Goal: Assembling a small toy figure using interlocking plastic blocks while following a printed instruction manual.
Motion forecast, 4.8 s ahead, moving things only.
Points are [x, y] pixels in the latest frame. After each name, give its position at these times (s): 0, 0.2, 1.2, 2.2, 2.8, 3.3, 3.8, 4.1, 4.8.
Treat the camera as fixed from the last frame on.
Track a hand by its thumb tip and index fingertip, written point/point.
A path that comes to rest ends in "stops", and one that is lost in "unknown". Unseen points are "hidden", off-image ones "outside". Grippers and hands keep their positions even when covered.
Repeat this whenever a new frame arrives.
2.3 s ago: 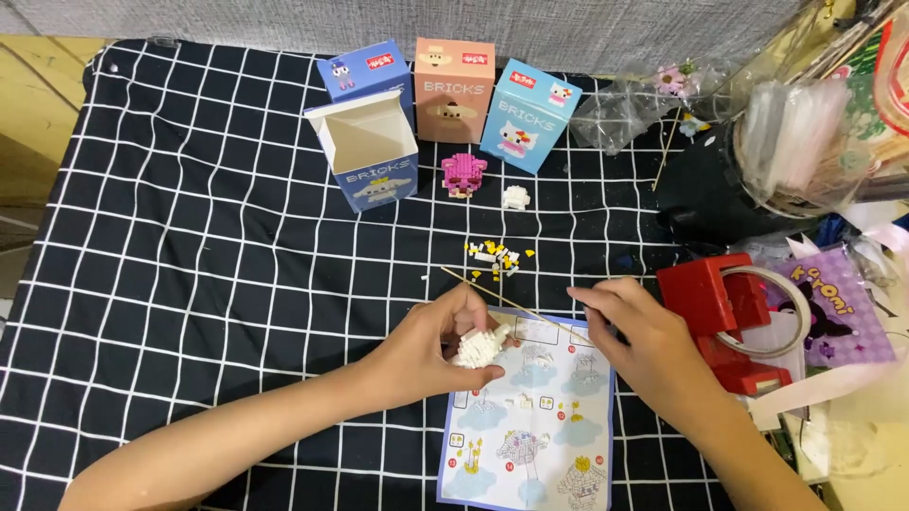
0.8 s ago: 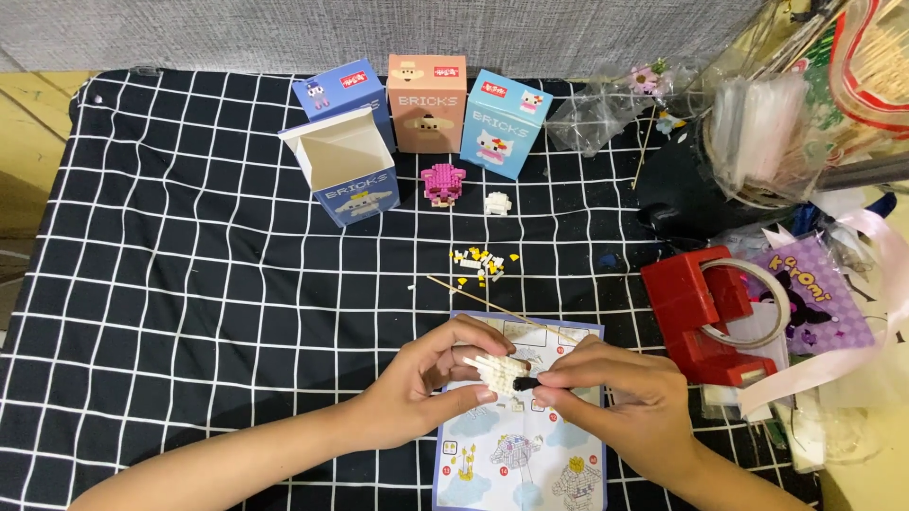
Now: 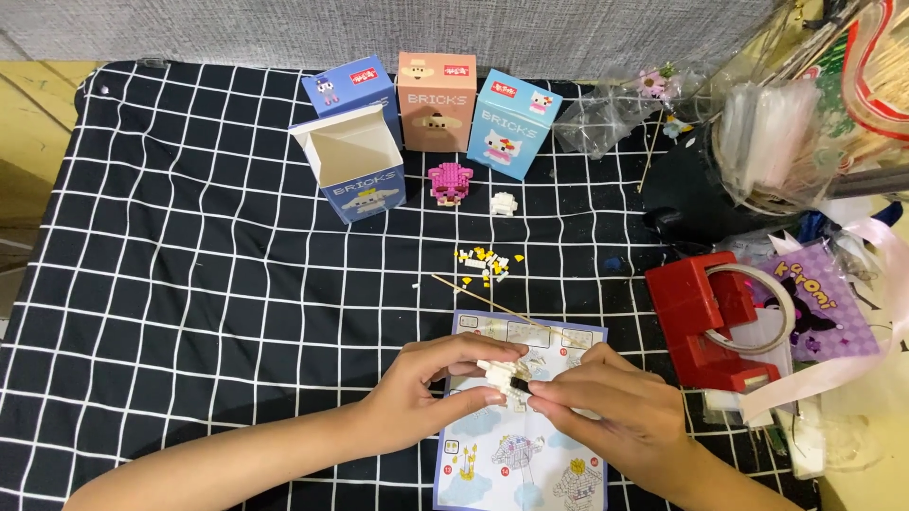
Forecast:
white brick figure: [500, 378] [500, 377] [495, 373] [487, 383] [486, 378] [483, 374] [478, 380] [475, 379] [492, 431]
left hand: [498, 399]/[514, 357] [499, 399]/[516, 355] [498, 398]/[508, 349] [499, 419]/[496, 371] [495, 417]/[493, 363] [496, 404]/[493, 361] [492, 406]/[485, 364] [489, 407]/[482, 354] [502, 460]/[503, 406]
right hand: [537, 408]/[534, 386] [537, 404]/[534, 385] [534, 410]/[532, 391] [528, 410]/[518, 386] [515, 406]/[511, 386] [529, 399]/[523, 376] [543, 383]/[514, 358] [524, 387]/[515, 373] [523, 385]/[513, 384]

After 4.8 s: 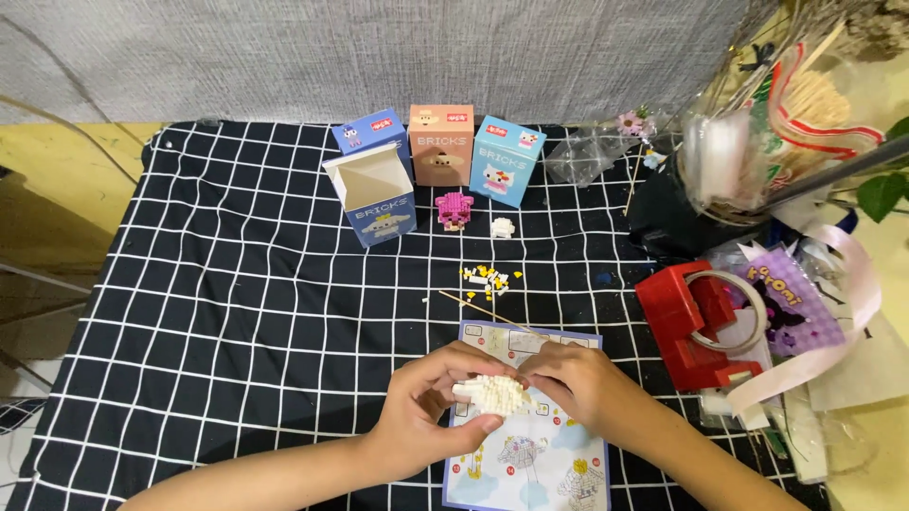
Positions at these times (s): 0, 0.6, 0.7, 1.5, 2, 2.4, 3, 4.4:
white brick figure: [493, 395] [501, 410] [504, 413] [506, 408] [505, 400] stops
left hand: [501, 420]/[502, 373] [511, 438]/[502, 393] [515, 440]/[507, 395] [516, 436]/[514, 392] [514, 421]/[514, 381] [504, 412]/[507, 389] [503, 408]/[513, 375] [505, 402]/[512, 373]
right hand: [526, 384]/[517, 384] [538, 416]/[535, 398] [526, 426]/[527, 413] [527, 424]/[522, 407] [514, 410]/[520, 401] [541, 380]/[542, 379] [515, 402]/[513, 390] [513, 399]/[517, 397]

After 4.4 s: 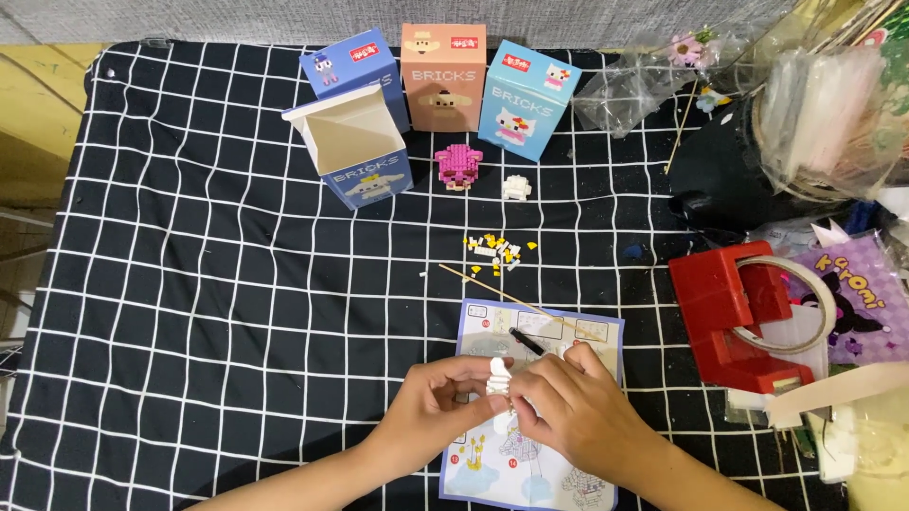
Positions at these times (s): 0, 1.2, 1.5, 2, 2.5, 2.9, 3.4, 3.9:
white brick figure: [500, 392] [495, 416] [499, 420] [500, 418] [500, 405] [501, 407] [504, 404] [496, 391]
left hand: [505, 403]/[515, 367] [496, 451]/[509, 398] [499, 448]/[511, 404] [501, 451]/[515, 405] [504, 427]/[514, 386] [508, 423]/[517, 387] [507, 419]/[519, 381] [491, 406]/[514, 364]
right hand: [515, 392]/[519, 393] [534, 380]/[537, 385] [522, 436]/[523, 436] [517, 435]/[517, 430] [518, 411]/[519, 411] [519, 410]/[521, 413] [522, 407]/[525, 409] [551, 338]/[546, 314]

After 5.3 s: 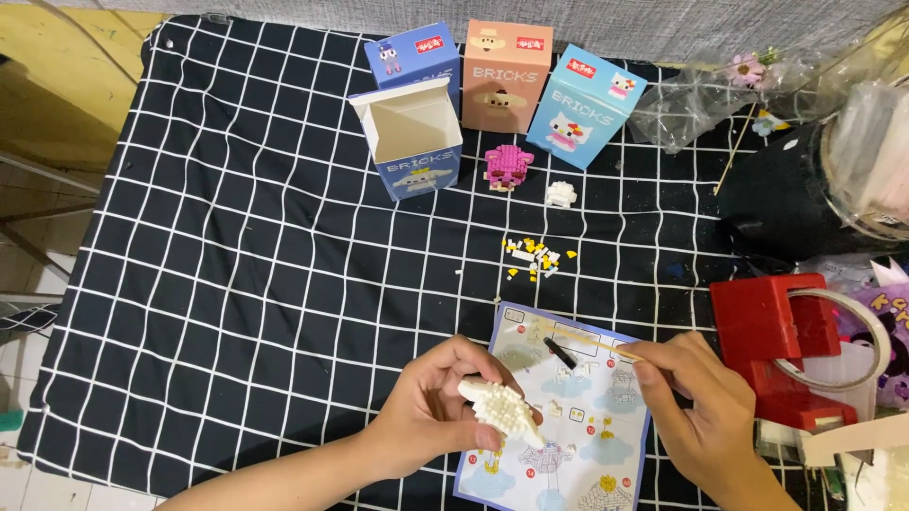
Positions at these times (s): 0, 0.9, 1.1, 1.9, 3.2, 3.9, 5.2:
white brick figure: [500, 409] [496, 408] [494, 408] [497, 401] [482, 367] [482, 329] [497, 379]
small black brick separator tool: [560, 353] [560, 353] [560, 353] [560, 353] [560, 353] [560, 353] [550, 399]
thin wooden skewer: [579, 338] [599, 418] [598, 419] [593, 420] [582, 382] [619, 334] [619, 334]
left hand: [499, 440]/[496, 384] [501, 446]/[490, 389] [501, 444]/[489, 390] [498, 433]/[485, 390] [493, 393]/[477, 365] [491, 348]/[488, 312] [510, 396]/[516, 364]
right hand: [640, 369]/[628, 349] [609, 408]/[670, 428] [605, 410]/[670, 432] [609, 407]/[678, 424] [606, 385]/[654, 394] [557, 377]/[565, 345] [563, 413]/[569, 409]

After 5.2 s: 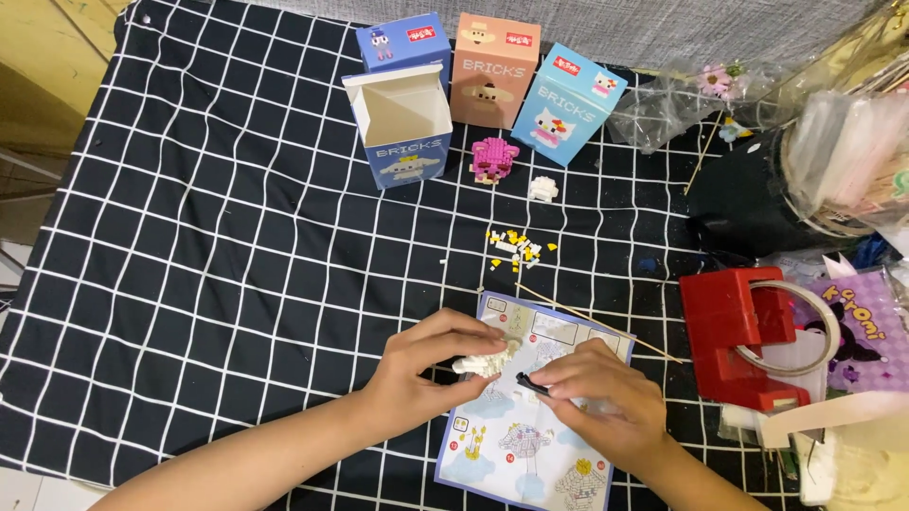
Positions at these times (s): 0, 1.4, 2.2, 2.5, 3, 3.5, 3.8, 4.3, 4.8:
small black brick separator tool: [533, 383] [520, 381] [513, 373] [516, 371] [509, 362] [521, 371] [516, 380] [513, 376] [510, 371]
left hand: [495, 379]/[502, 347] [498, 393]/[510, 353] [498, 381]/[504, 357] [500, 382]/[506, 353] [495, 371]/[501, 343] [495, 381]/[498, 350] [503, 395]/[514, 358] [502, 395]/[512, 362] [498, 387]/[509, 352]
right hand: [544, 397]/[551, 392] [547, 402]/[543, 397] [533, 394]/[526, 398] [550, 397]/[528, 388] [525, 381]/[521, 386] [560, 389]/[534, 376] [544, 402]/[530, 395] [540, 396]/[523, 387] [528, 388]/[518, 384]

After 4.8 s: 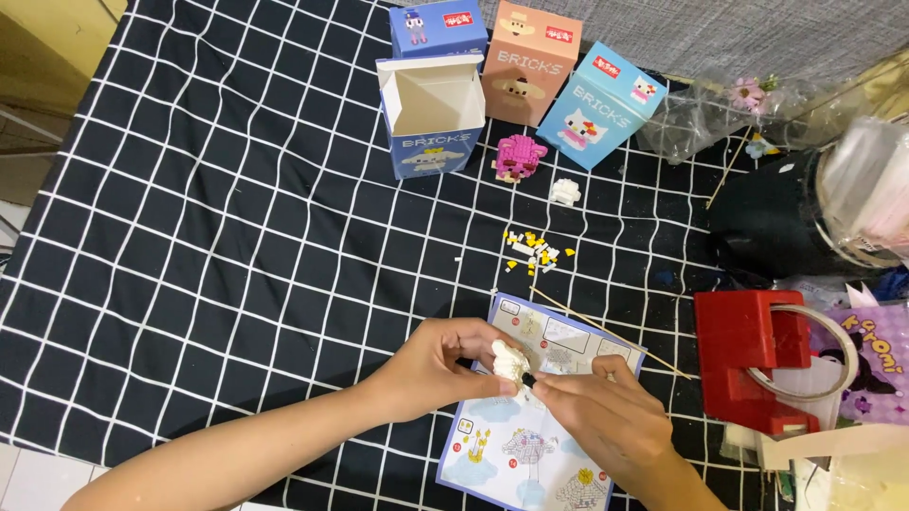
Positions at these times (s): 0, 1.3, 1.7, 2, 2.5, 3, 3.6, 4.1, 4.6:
white brick figure: [510, 365] [501, 348] [504, 356] [503, 355] [512, 371] [504, 384] [499, 383] [501, 371] [499, 380]
small black brick separator tool: [530, 380] [522, 363] [522, 371] [521, 368] [537, 369] [537, 393] [524, 388] [522, 378] [523, 389]
left hand: [513, 394]/[525, 359] [511, 378]/[514, 346] [510, 388]/[518, 351] [509, 384]/[518, 345] [517, 392]/[522, 352] [513, 409]/[509, 369] stops
right hand: [542, 397]/[533, 393] [534, 391]/[527, 373] [543, 399]/[527, 383] [537, 395]/[529, 375] [557, 395]/[547, 379] [550, 419]/[550, 407] [532, 422]/[527, 405] [529, 408]/[526, 389] [530, 424]/[530, 410]

